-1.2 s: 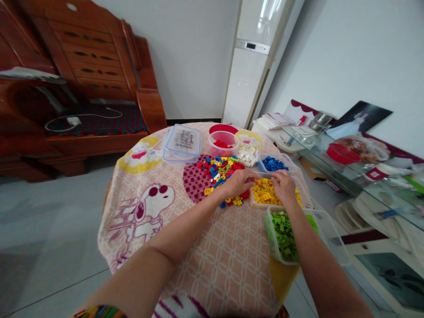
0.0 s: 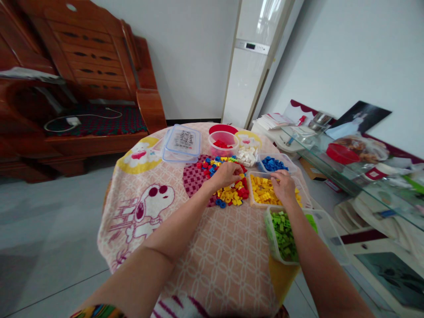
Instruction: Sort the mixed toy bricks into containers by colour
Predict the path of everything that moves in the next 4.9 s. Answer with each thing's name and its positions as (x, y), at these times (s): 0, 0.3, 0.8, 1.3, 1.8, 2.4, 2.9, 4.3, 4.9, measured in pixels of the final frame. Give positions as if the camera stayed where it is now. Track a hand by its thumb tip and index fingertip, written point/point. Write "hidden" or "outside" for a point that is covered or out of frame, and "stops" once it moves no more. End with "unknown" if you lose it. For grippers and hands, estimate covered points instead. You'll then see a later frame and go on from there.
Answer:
small white toy brick: hidden hidden hidden (232, 176) (230, 162) (235, 152) hidden hidden hidden
left hand: (239, 178)/(242, 176) (249, 186)/(255, 182) (233, 174)/(235, 174) (229, 178)/(232, 178) (227, 168)/(229, 166) (233, 162)/(235, 153) (238, 187)/(244, 183) (230, 165)/(235, 162) (236, 176)/(239, 176)

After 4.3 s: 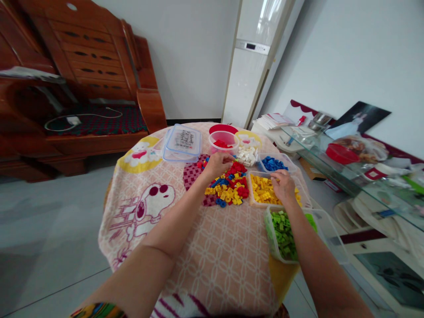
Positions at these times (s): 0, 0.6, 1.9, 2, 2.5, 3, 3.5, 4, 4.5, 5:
left hand: (230, 165)/(235, 162) (236, 176)/(239, 176) (247, 178)/(253, 176) (241, 175)/(247, 173) (234, 174)/(238, 175) (235, 177)/(238, 177) (231, 178)/(236, 178) (237, 173)/(241, 172) (237, 172)/(242, 169) (239, 178)/(240, 178)

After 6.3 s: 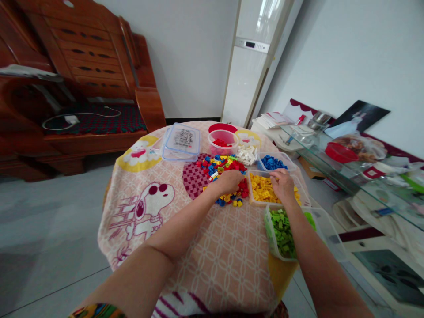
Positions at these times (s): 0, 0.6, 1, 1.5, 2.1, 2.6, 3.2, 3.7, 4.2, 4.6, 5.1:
small yellow toy brick: hidden hidden hidden hidden hidden hidden hidden hidden hidden (238, 179) (246, 176)
left hand: (237, 188)/(241, 184) (228, 176)/(231, 173) (228, 176)/(232, 174) (231, 174)/(233, 174) (241, 173)/(247, 170) (227, 179)/(231, 178) (249, 179)/(252, 179) (240, 187)/(243, 184) (232, 171)/(233, 170) (237, 181)/(238, 180) (241, 176)/(244, 176)

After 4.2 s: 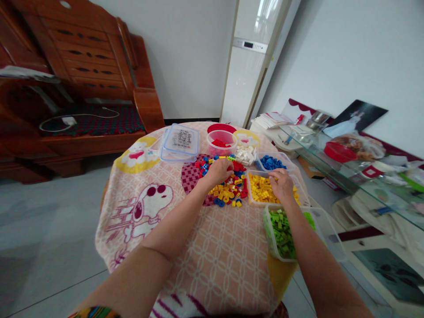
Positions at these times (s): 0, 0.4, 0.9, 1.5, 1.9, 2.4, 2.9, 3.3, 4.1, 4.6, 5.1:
left hand: (231, 172)/(232, 170) (236, 181)/(237, 181) (240, 176)/(243, 177) (234, 186)/(235, 185) (234, 185)/(235, 185) (246, 180)/(249, 180) (239, 170)/(243, 166) (219, 189)/(218, 168) (224, 181)/(232, 170) (222, 167)/(228, 163) (227, 170)/(231, 171)

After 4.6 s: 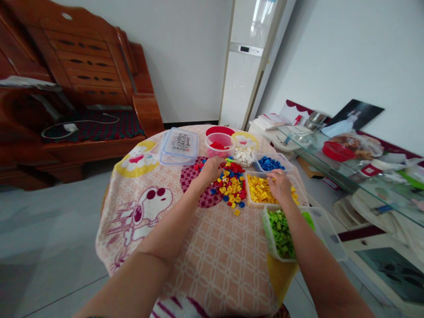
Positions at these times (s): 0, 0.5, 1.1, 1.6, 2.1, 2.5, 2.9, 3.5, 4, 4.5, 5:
left hand: (221, 169)/(226, 165) (226, 172)/(229, 173) (243, 177)/(254, 173) (235, 180)/(237, 177) (240, 177)/(244, 175) (249, 187)/(259, 179) (227, 171)/(232, 168) (212, 174)/(215, 174) (220, 172)/(221, 173) (248, 187)/(256, 182) (246, 189)/(249, 188)

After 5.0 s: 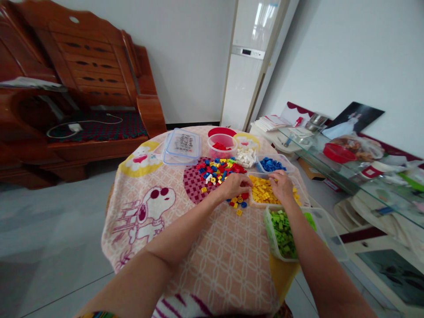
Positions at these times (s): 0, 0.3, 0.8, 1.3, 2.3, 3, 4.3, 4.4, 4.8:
left hand: (248, 190)/(251, 188) (248, 194)/(252, 192) (248, 197)/(254, 196) (250, 198)/(253, 198) (248, 198)/(254, 197) (218, 173)/(219, 173) stops
right hand: (271, 178)/(266, 177) (277, 174)/(272, 175) (259, 187)/(252, 181) (251, 194)/(248, 191) (273, 178)/(268, 172) (270, 181)/(265, 172) stops

